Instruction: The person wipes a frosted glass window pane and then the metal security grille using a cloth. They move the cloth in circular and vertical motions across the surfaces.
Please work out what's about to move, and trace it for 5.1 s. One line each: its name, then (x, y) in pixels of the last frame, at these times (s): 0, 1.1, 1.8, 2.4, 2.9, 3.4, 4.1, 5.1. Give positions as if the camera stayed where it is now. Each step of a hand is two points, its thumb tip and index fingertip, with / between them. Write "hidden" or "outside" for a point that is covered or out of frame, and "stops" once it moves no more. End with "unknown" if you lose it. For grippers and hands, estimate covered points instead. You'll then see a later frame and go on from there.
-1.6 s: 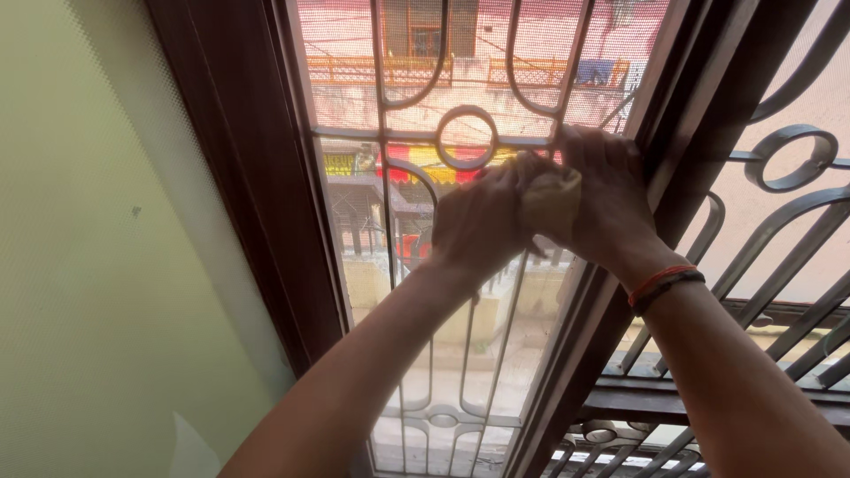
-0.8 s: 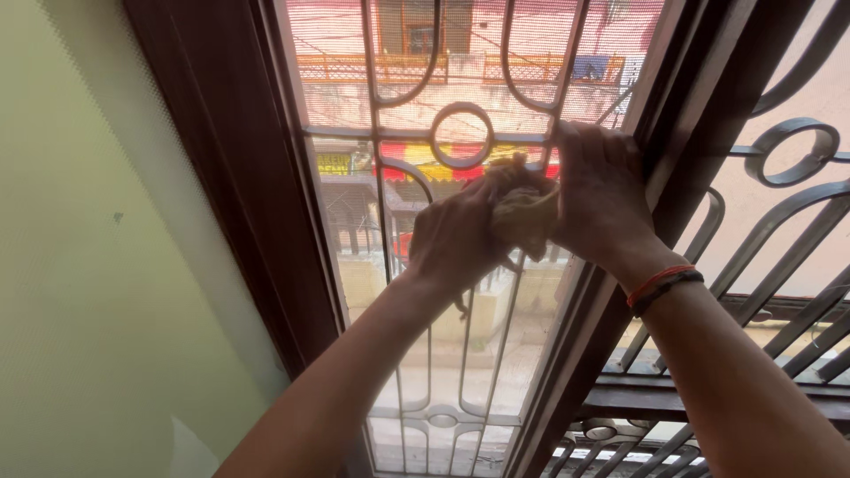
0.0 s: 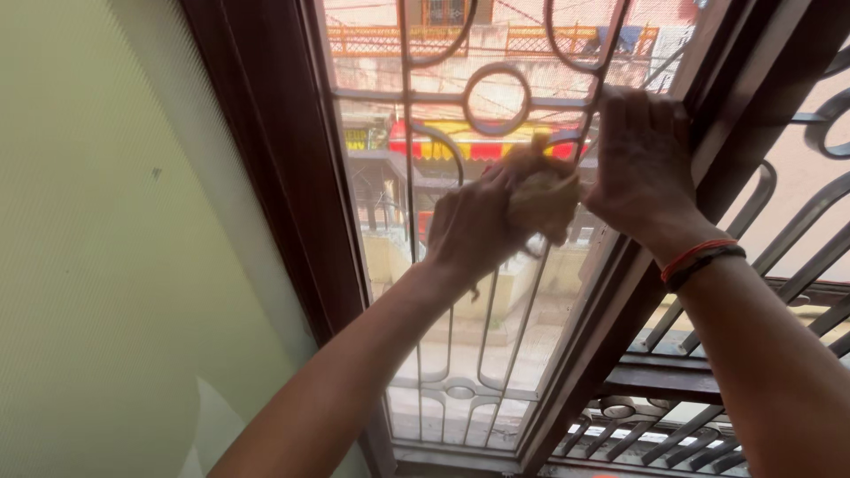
beige and pink cleaning cloth: (542, 197) (594, 206) (611, 195) (606, 206) (586, 196) (587, 205) (586, 206) (522, 193)
left hand: (559, 216)/(542, 153) (578, 194)/(570, 164) (576, 185)/(574, 147) (584, 187)/(573, 169) (554, 185)/(559, 157) (565, 190)/(566, 153) (559, 193)/(562, 150) (511, 169)/(500, 137)
right hand: (586, 176)/(602, 105) (578, 156)/(598, 102) (584, 155)/(603, 91) (589, 145)/(604, 95) (578, 163)/(600, 114) (573, 161)/(598, 106) (580, 154)/(596, 99) (555, 191)/(589, 99)

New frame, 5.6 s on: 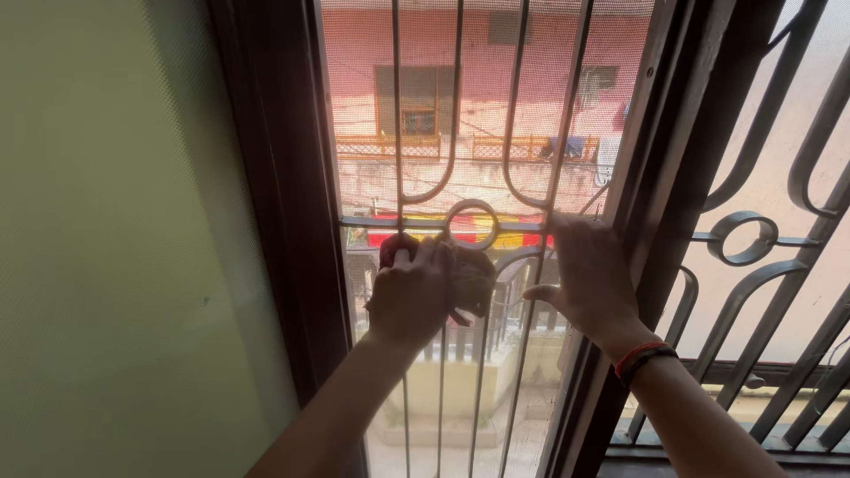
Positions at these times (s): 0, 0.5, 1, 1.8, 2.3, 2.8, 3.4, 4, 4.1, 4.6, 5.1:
beige and pink cleaning cloth: (465, 279) (500, 323) (444, 275) (432, 267) (447, 262) (447, 261) (497, 261) (492, 266) stops
left hand: (446, 267)/(435, 263) (476, 309)/(473, 286) (423, 271)/(408, 257) (419, 258)/(407, 234) (423, 253)/(410, 243) (433, 264)/(406, 250) (477, 259)/(457, 245) (472, 258)/(453, 258) (470, 257)/(450, 256) (471, 266)/(453, 256) (473, 266)/(449, 257)

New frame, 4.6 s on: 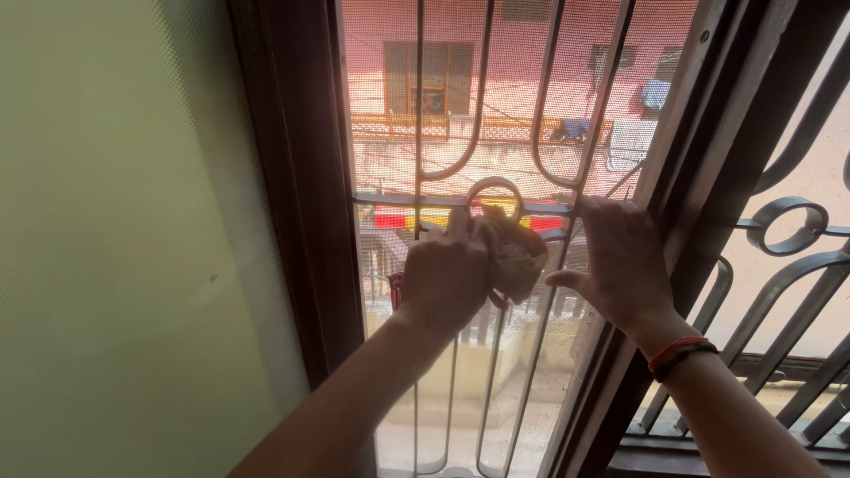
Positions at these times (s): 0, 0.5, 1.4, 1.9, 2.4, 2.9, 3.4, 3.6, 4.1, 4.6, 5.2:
beige and pink cleaning cloth: (513, 255) (510, 249) (515, 243) (522, 252) (523, 229) (540, 247) (527, 250) (536, 249) (534, 251) (528, 249) (538, 247)
left hand: (490, 249)/(471, 238) (492, 249)/(466, 239) (492, 241)/(474, 241) (506, 251)/(486, 254) (547, 260)/(526, 265) (522, 251)/(502, 250) (506, 255)/(483, 248) (513, 251)/(495, 244) (511, 255)/(490, 250) (512, 252)/(491, 250) (524, 268)/(501, 262)

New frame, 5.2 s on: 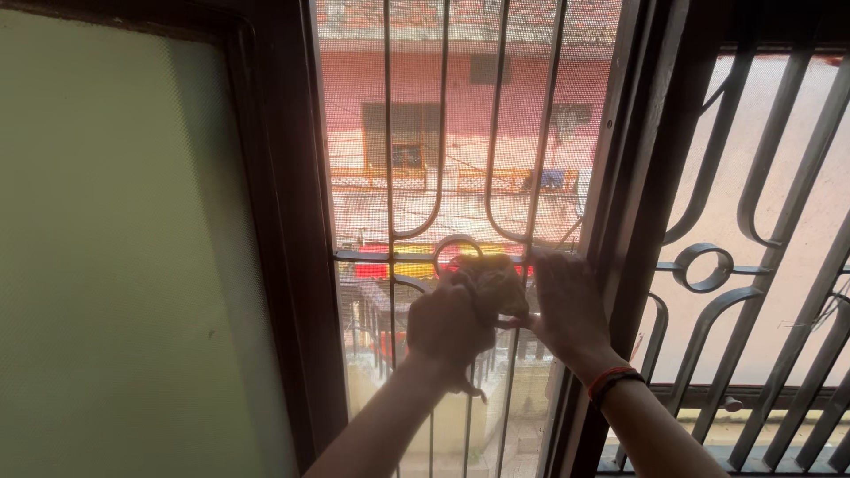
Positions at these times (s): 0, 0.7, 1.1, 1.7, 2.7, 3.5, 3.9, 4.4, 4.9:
beige and pink cleaning cloth: (497, 289) (480, 310) (531, 308) (532, 318) (520, 316) (532, 324) (535, 319) (534, 318) (532, 296)
left hand: (486, 309)/(465, 304) (465, 307)/(443, 310) (517, 316)/(497, 304) (511, 298)/(505, 283) (496, 314)/(488, 299) (517, 318)/(509, 291) (517, 322)/(512, 298) (518, 314)/(507, 288) (523, 315)/(508, 291)
right hand: (504, 322)/(527, 255) (508, 330)/(528, 257) (520, 305)/(530, 272) (520, 293)/(529, 266) (517, 297)/(533, 258) (524, 302)/(528, 260) (524, 301)/(530, 259) (523, 297)/(528, 264) (511, 299)/(522, 268)

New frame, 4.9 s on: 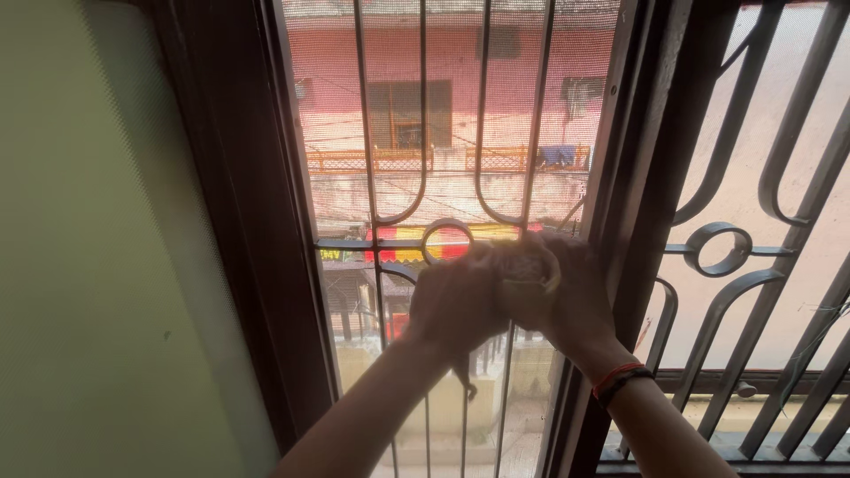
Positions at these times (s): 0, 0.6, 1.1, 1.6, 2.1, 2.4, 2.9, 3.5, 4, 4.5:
beige and pink cleaning cloth: (525, 279) (522, 237) (515, 237) (520, 275) (481, 235) (489, 254) (459, 285) (475, 264) (477, 275) (500, 270)
left hand: (516, 299)/(499, 274) (512, 232)/(490, 218) (502, 237)/(489, 215) (515, 264)/(504, 243) (514, 258)/(463, 193) (511, 267)/(507, 245) (459, 277)/(424, 190) (426, 275)/(438, 197) (414, 267)/(445, 207) (409, 272)/(449, 207)
right hand: (502, 282)/(515, 247) (499, 304)/(525, 246) (499, 301)/(527, 238) (503, 279)/(519, 246) (465, 309)/(501, 216) (476, 277)/(482, 237) (442, 284)/(448, 245) (449, 267)/(486, 218) (476, 260)/(495, 236) (494, 262)/(510, 239)

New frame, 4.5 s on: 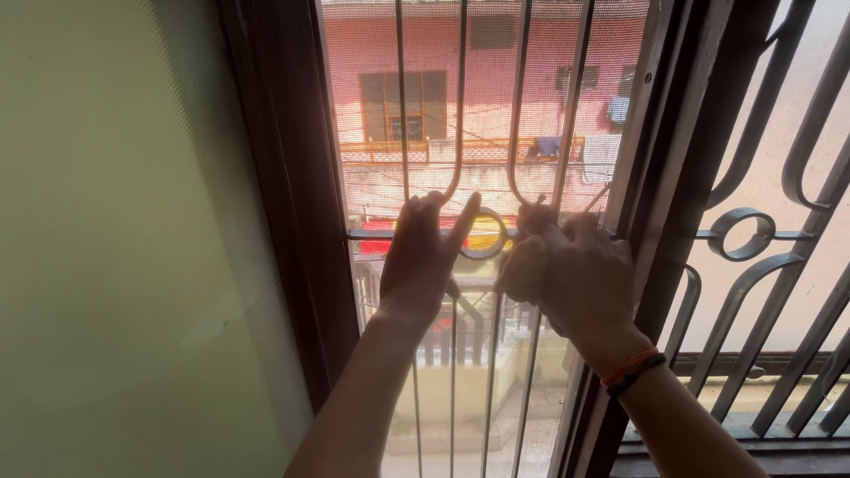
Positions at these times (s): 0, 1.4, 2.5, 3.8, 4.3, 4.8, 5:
beige and pink cleaning cloth: (526, 260) (504, 270) (514, 281) (610, 292) (601, 288) (601, 269) (607, 311)
left hand: (433, 265)/(474, 199) (436, 258)/(470, 196) (438, 265)/(474, 196) (441, 278)/(473, 201) (573, 269)/(589, 203) (553, 302)/(566, 225) (555, 310)/(572, 217)
right hand: (519, 252)/(535, 229) (505, 287)/(516, 228) (509, 278)/(524, 243) (587, 287)/(619, 243) (610, 279)/(627, 231) (613, 272)/(617, 211) (606, 298)/(614, 246)

